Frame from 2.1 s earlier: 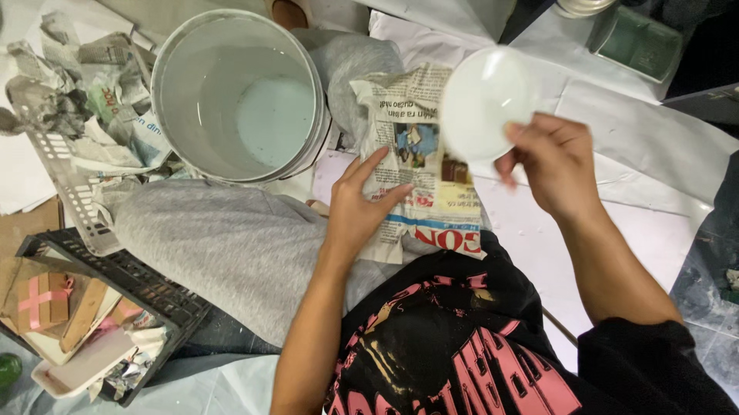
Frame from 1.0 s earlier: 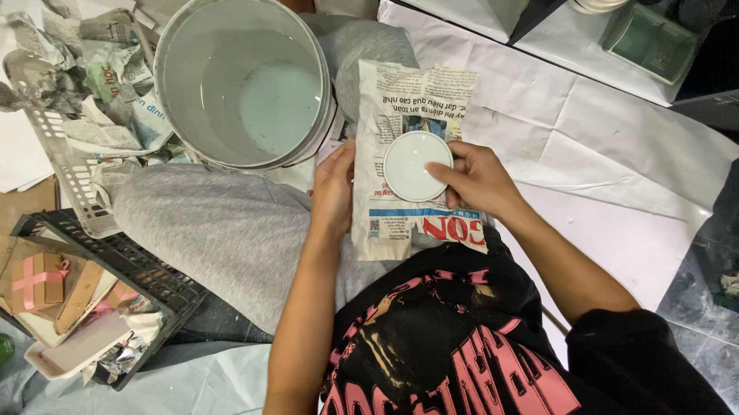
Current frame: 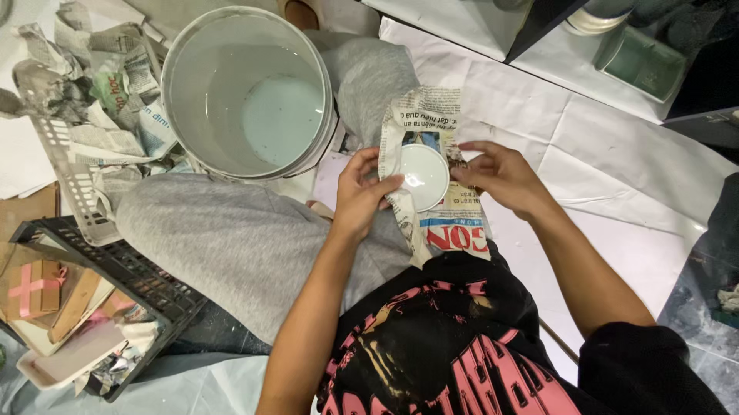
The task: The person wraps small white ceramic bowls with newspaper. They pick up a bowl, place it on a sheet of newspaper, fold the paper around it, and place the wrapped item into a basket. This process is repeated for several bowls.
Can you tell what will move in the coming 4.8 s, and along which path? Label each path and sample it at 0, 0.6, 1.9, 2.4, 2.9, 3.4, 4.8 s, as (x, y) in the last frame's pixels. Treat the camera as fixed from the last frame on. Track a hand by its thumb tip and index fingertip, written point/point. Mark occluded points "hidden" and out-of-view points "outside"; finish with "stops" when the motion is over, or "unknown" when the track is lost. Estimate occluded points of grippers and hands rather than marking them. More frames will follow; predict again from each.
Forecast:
small white ceramic bowl: (419, 176) (415, 175) (418, 192) hidden hidden hidden hidden
newspaper sheet with red lettering: (432, 175) (425, 175) (432, 196) (421, 200) (414, 199) (412, 200) (420, 171)
left hand: (399, 180)/(387, 154) (400, 178)/(383, 152) (396, 185)/(410, 165) (394, 180)/(405, 174) (398, 174)/(381, 171) (387, 172)/(382, 174) (413, 186)/(405, 186)
right hand: (458, 172)/(461, 154) (440, 171)/(440, 170) (443, 175)/(423, 147) (435, 183)/(414, 173) (445, 200)/(417, 177) (431, 205)/(422, 185) (433, 200)/(432, 177)

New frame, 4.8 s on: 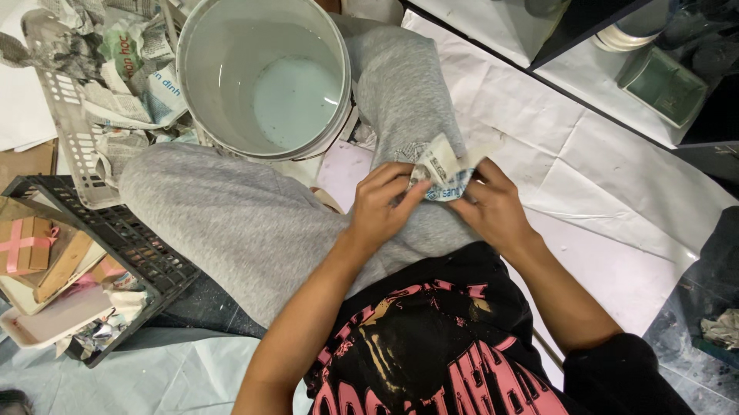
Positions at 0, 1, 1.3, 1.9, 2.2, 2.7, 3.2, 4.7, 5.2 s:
newspaper sheet with red lettering: (436, 172) (425, 179) (423, 180) (404, 178) (366, 160) (309, 103) outside hidden hidden
left hand: (428, 186)/(420, 185) (420, 184)/(430, 167) (428, 209)/(431, 174) (393, 160)/(398, 165) (341, 144)/(359, 144) (295, 105)/(328, 137) outside unknown
right hand: (445, 202)/(447, 179) (442, 176)/(447, 161) (447, 173)/(444, 161) (416, 154)/(426, 168) (384, 127)/(392, 155) (329, 81)/(344, 113) outside (266, 15)/(258, 29) (247, 53)/(243, 58)

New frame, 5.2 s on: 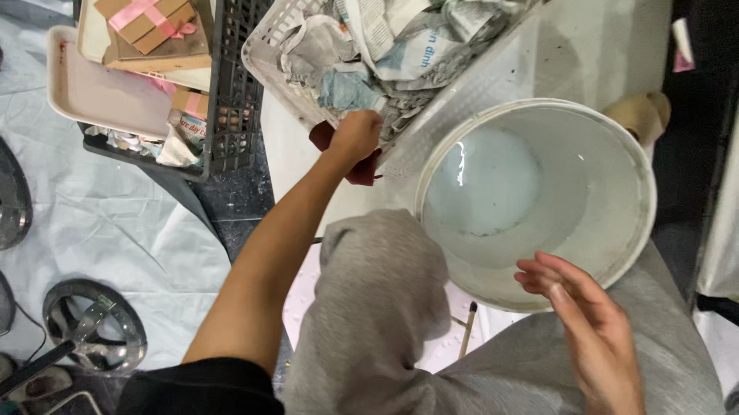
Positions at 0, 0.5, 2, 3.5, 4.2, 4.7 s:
crumpled newspaper scrap: (393, 115) (387, 105) (461, 165) (589, 360) (637, 355) (600, 343)
left hand: (377, 125)/(378, 124) (389, 113)/(366, 109) (434, 159)/(442, 132) (554, 354)/(561, 340) (566, 343)/(566, 333) (575, 351)/(573, 337)
right hand: (555, 287)/(540, 257) (551, 293)/(537, 263) (502, 304)/(512, 261) (617, 413)/(659, 376) (654, 401)/(661, 386) (621, 393)/(656, 387)

